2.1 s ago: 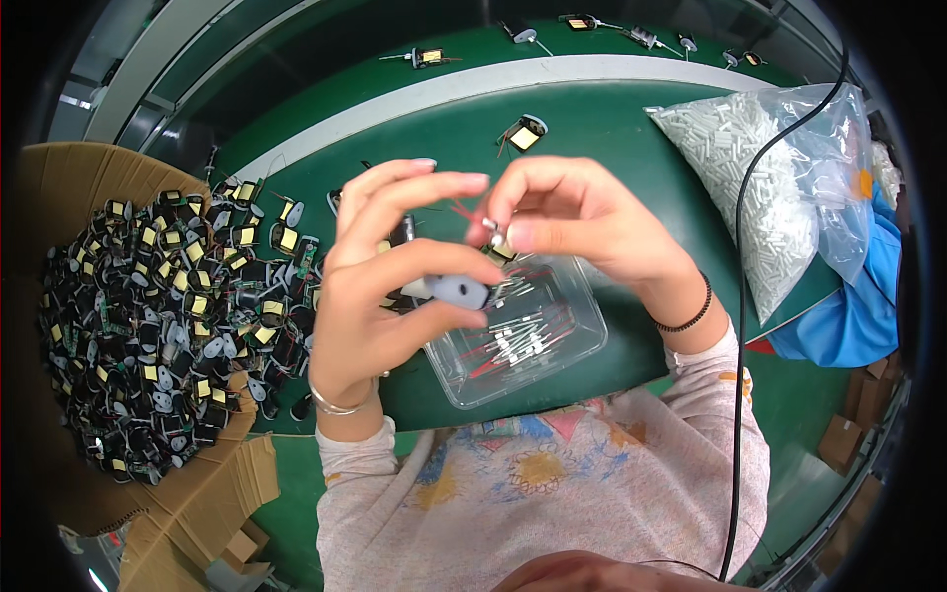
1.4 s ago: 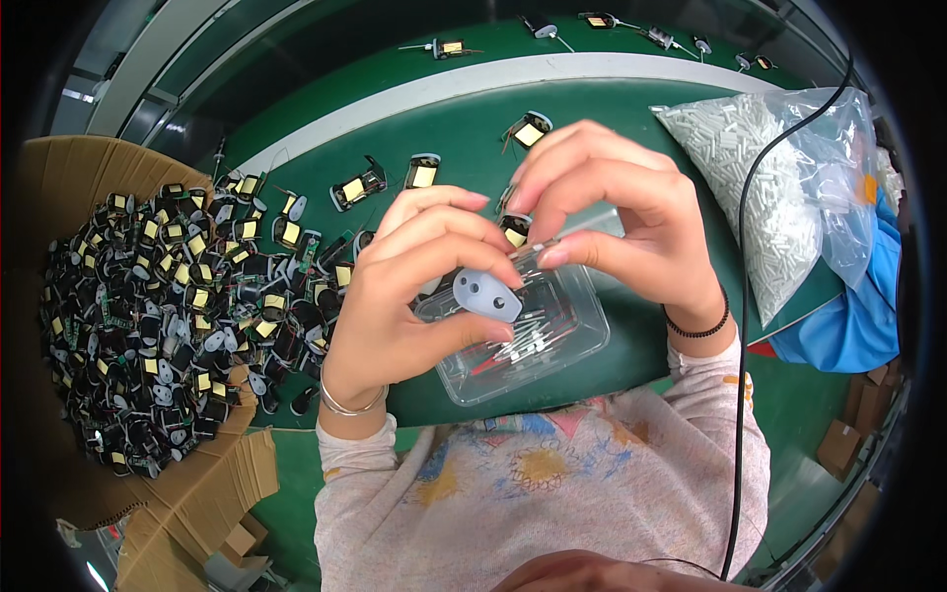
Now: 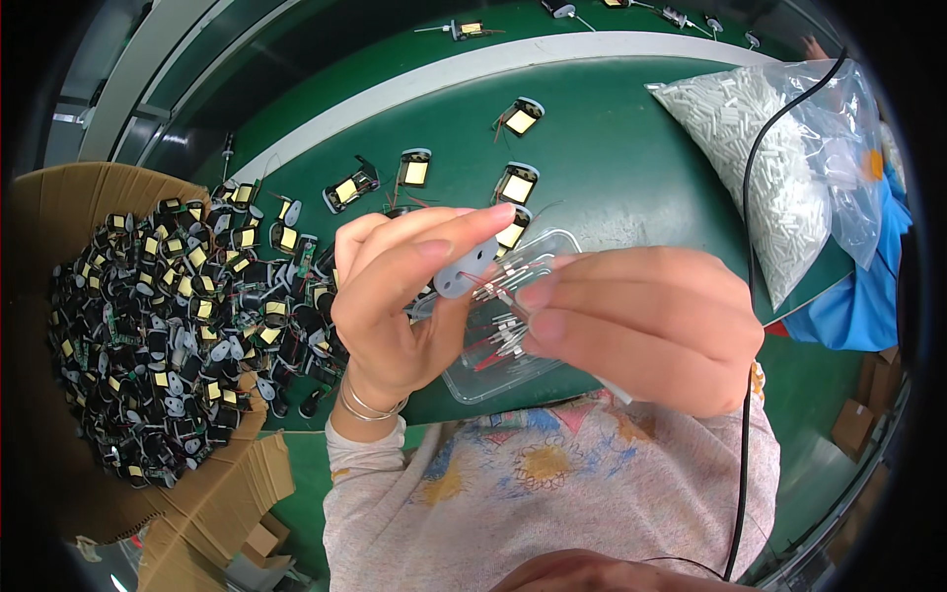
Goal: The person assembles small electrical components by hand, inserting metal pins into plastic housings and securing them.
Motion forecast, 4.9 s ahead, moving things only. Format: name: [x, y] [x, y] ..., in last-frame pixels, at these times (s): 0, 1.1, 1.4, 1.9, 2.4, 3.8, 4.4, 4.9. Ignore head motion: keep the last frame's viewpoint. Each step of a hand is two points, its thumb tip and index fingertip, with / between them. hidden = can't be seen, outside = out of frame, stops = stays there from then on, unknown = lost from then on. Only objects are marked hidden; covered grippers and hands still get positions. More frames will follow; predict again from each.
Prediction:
black housing with grey cap: [462, 271] [484, 266] [457, 251] [456, 274] [435, 82] [455, 32] stops
black housing with grey cap: [521, 117] [521, 117] [521, 117] [521, 117] [521, 117] [293, 237] [454, 299] [469, 245]
metal pin with red wires: [521, 308] [510, 260] [508, 251] [483, 114] [474, 75] [493, 35] stops
metal pin with red wires: hidden hidden hidden hidden hidden [474, 239] [531, 241] [668, 195]
left hand: [493, 253]/[453, 230] [487, 262]/[487, 236] [494, 272]/[451, 214] [494, 288]/[457, 235] [433, 122]/[405, 87] [320, 256]/[282, 187] [472, 356]/[473, 279] [498, 282]/[472, 223]
right hand: [552, 330]/[553, 307] [523, 286]/[507, 269] [529, 262]/[532, 242] [546, 266]/[518, 251] [470, 59]/[461, 52] [511, 241]/[515, 230] [548, 240]/[543, 221] [642, 213]/[663, 165]

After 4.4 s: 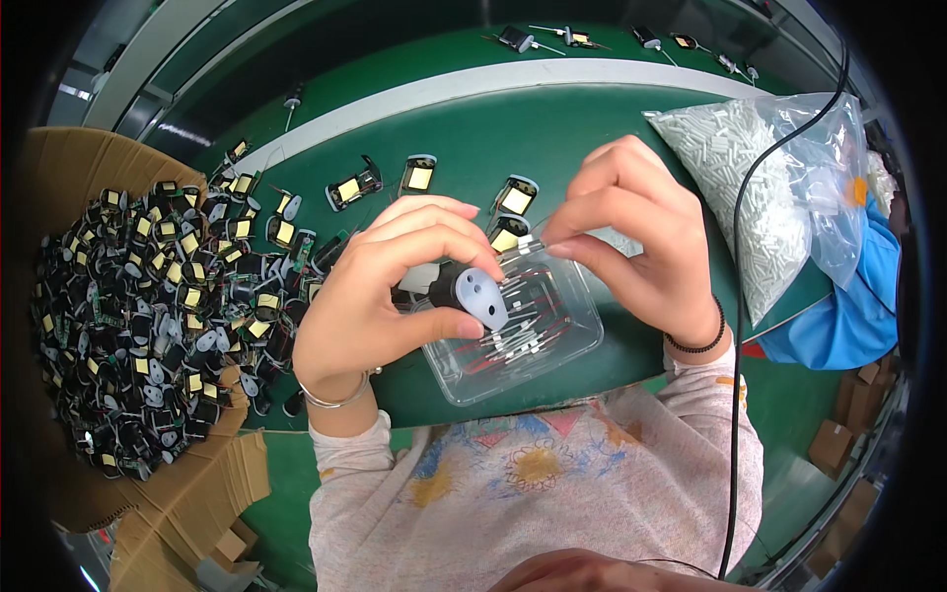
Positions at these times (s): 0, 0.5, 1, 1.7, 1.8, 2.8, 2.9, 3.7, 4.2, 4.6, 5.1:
black housing with grey cap: [468, 293] [489, 242] [504, 261] [515, 269] [515, 269] [531, 267] [532, 266] [547, 275] [563, 269] [574, 276] [566, 279]
metal pin with red wires: [545, 243] [674, 205] [610, 272] [619, 278] [618, 274] [613, 295] [613, 298] [599, 308] [625, 310] [554, 211] [507, 157]
left hand: [480, 350]/[486, 276] [511, 280]/[494, 221] [520, 268]/[502, 227] [512, 268]/[503, 237] [512, 268]/[502, 238] [506, 267]/[499, 242] [503, 265]/[497, 241] [510, 278]/[488, 251] [502, 273]/[489, 250] [528, 300]/[509, 258] [519, 293]/[494, 277]
right hand: [559, 244]/[559, 224] [651, 220]/[673, 179] [601, 276]/[631, 251] [594, 291]/[621, 258] [595, 290]/[620, 258] [603, 377]/[599, 321] [599, 384]/[593, 324] [598, 338]/[600, 312] [597, 370]/[601, 326] [567, 304]/[571, 295] [585, 284]/[568, 267]

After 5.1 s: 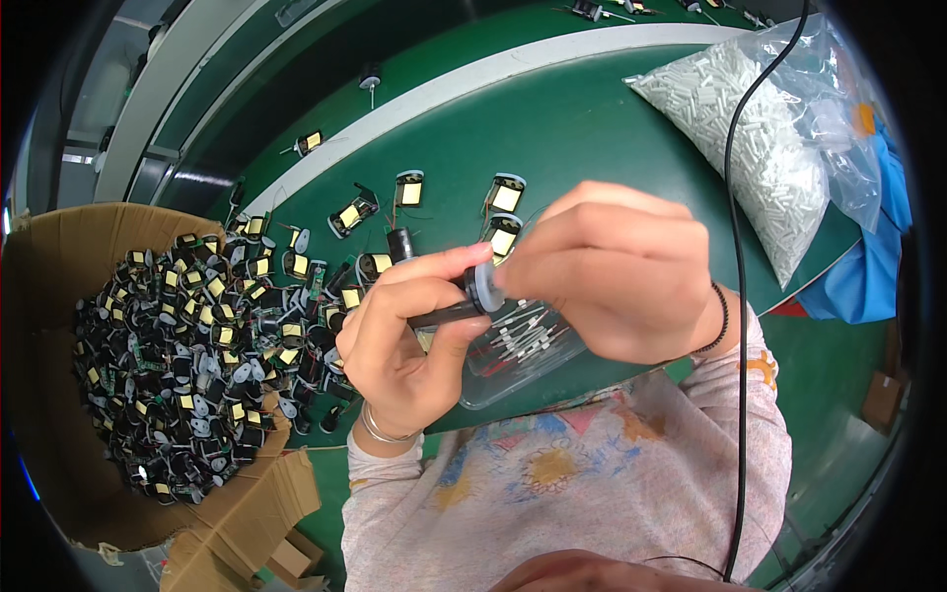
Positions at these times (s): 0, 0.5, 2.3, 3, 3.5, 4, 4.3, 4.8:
black housing with grey cap: [459, 296] [411, 169] [569, 14] stops
black housing with grey cap: hidden hidden [381, 307] [363, 259] [415, 248] [453, 232] [464, 230] [468, 232]
metal pin with red wires: [455, 181] [440, 144] [591, 23] stops
metal pin with red wires: hidden hidden [490, 217] [542, 243] [547, 235] [528, 280] [521, 278] [514, 257]
left hand: [484, 300]/[451, 290] [438, 187]/[402, 159] [495, 341]/[482, 276] [489, 265]/[463, 230] [483, 265]/[458, 235] [474, 263]/[399, 245] [473, 263]/[400, 246] [474, 269]/[408, 249]
right hand: [551, 281]/[516, 270] [457, 135]/[451, 124] [506, 227]/[490, 206] [561, 258]/[567, 221] [558, 252]/[563, 212] [530, 303]/[546, 282] [531, 303]/[543, 280] [533, 350]/[536, 294]

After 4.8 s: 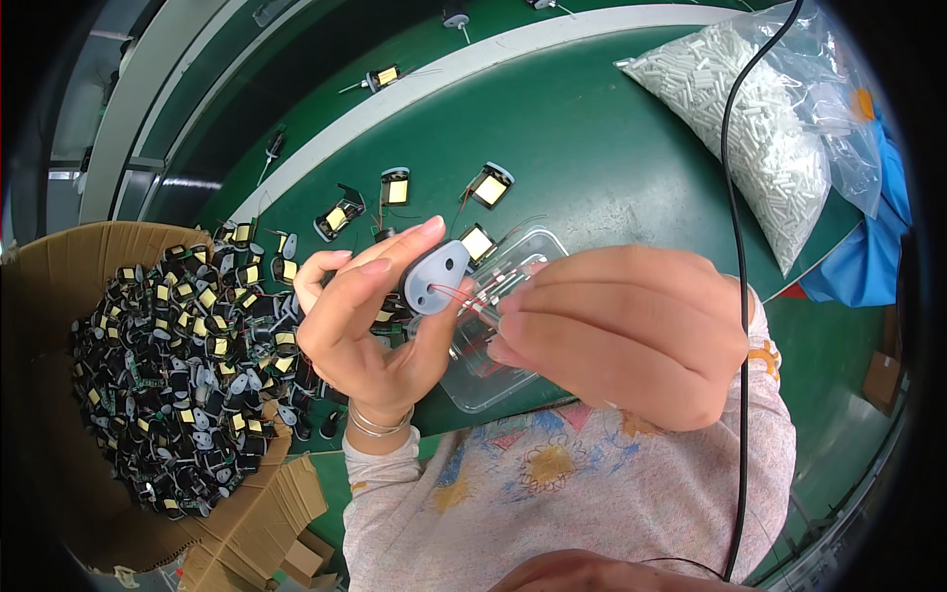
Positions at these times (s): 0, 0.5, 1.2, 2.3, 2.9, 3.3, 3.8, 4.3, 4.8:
black housing with grey cap: [434, 277] [428, 294] [411, 311] [493, 7] outside outside stops
black housing with grey cap: [491, 186] [491, 186] [491, 186] [489, 184] [417, 179] [377, 259] [342, 293] [451, 309] [471, 273]
metal pin with red wires: [488, 312] [485, 322] [487, 292] hidden hidden outside stops
metal pin with red wires: hidden hidden hidden hidden hidden hidden [500, 325] [487, 237] [596, 173]
left hand: [461, 276]/[386, 266] [466, 283]/[381, 269] [475, 322]/[430, 276] [496, 222]/[501, 191] [432, 194]/[400, 163] [393, 272]/[355, 232] [381, 309]/[330, 250] [483, 364]/[473, 287] [503, 320]/[484, 257]
right hand: [525, 369]/[526, 312] [529, 408]/[521, 318] [550, 301]/[521, 286] [472, 14]/outside [523, 318]/[511, 306] [526, 314]/[520, 301] [539, 304]/[529, 296] [529, 220]/[497, 202] [605, 194]/[610, 129]

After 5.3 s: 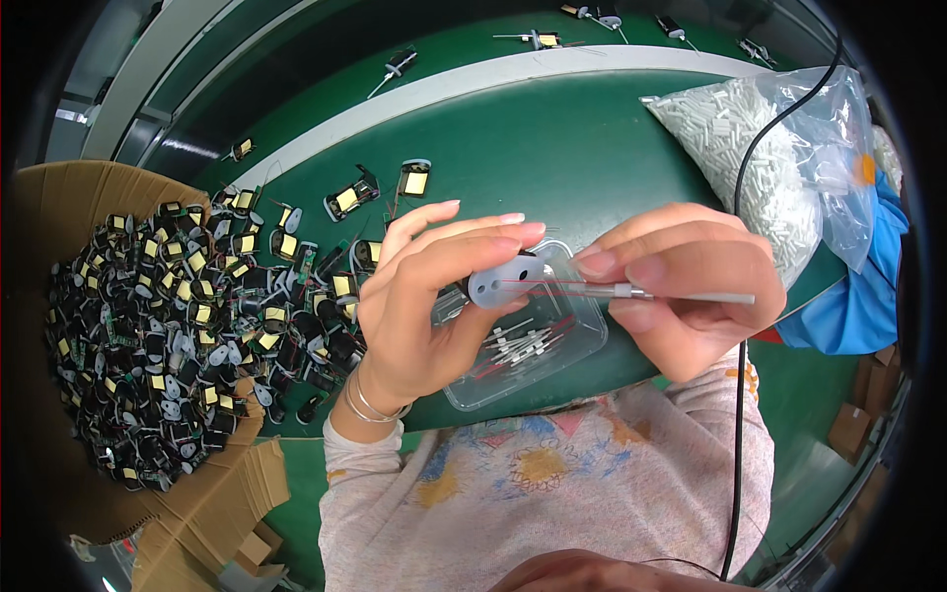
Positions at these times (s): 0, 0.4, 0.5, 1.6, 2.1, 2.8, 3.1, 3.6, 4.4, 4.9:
black housing with grey cap: [502, 281] [496, 282] [492, 280] hidden [493, 287] [480, 285] [466, 265] [539, 34] stops
black housing with grey cap: [487, 245] [487, 245] [487, 245] [487, 245] [487, 245] [488, 245] [488, 245] [489, 245] [421, 222] [392, 265]
metal pin with red wires: [621, 292] [598, 314] [587, 333] [593, 306] [557, 303] [525, 264] [514, 252] [559, 51] stops
right hand: [609, 295]/[632, 265] [599, 313]/[616, 287] [588, 328]/[607, 311] [577, 313]/[589, 290] [548, 307]/[557, 300] [572, 283]/[537, 255] [536, 260]/[515, 241] [551, 30]/[556, 17] [507, 313]/[504, 305] [525, 270]/[519, 256]

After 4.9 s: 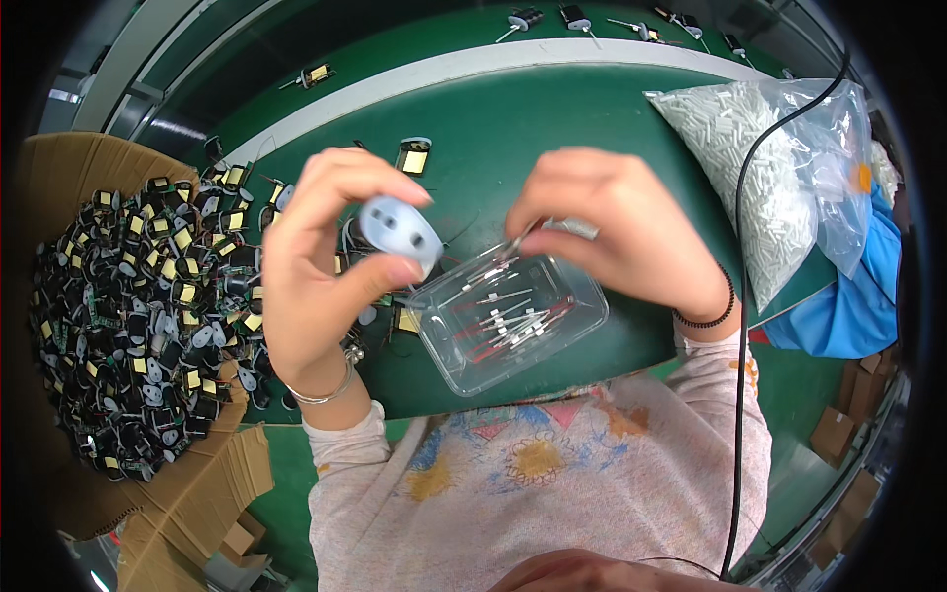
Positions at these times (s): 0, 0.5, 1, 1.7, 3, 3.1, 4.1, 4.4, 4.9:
black housing with grey cap: [398, 235] [486, 285] [496, 243] [492, 262] hidden hidden [474, 262] [497, 271] [489, 260]
metal pin with red wires: [530, 234] [539, 219] [639, 228] [614, 260] [552, 300] [551, 301] [547, 316] hidden hidden
left hand: [434, 277]/[410, 202] [505, 356]/[501, 271] [528, 268]/[502, 202] [525, 277]/[483, 216] unknown
right hand: [534, 249]/[530, 234] [549, 221]/[545, 195] [644, 234]/[663, 187] [616, 267]/[624, 227] [582, 304]/[596, 290] [581, 306]/[595, 292] [571, 328]/[590, 310] [549, 287]/[552, 273] [566, 261]/[546, 246]

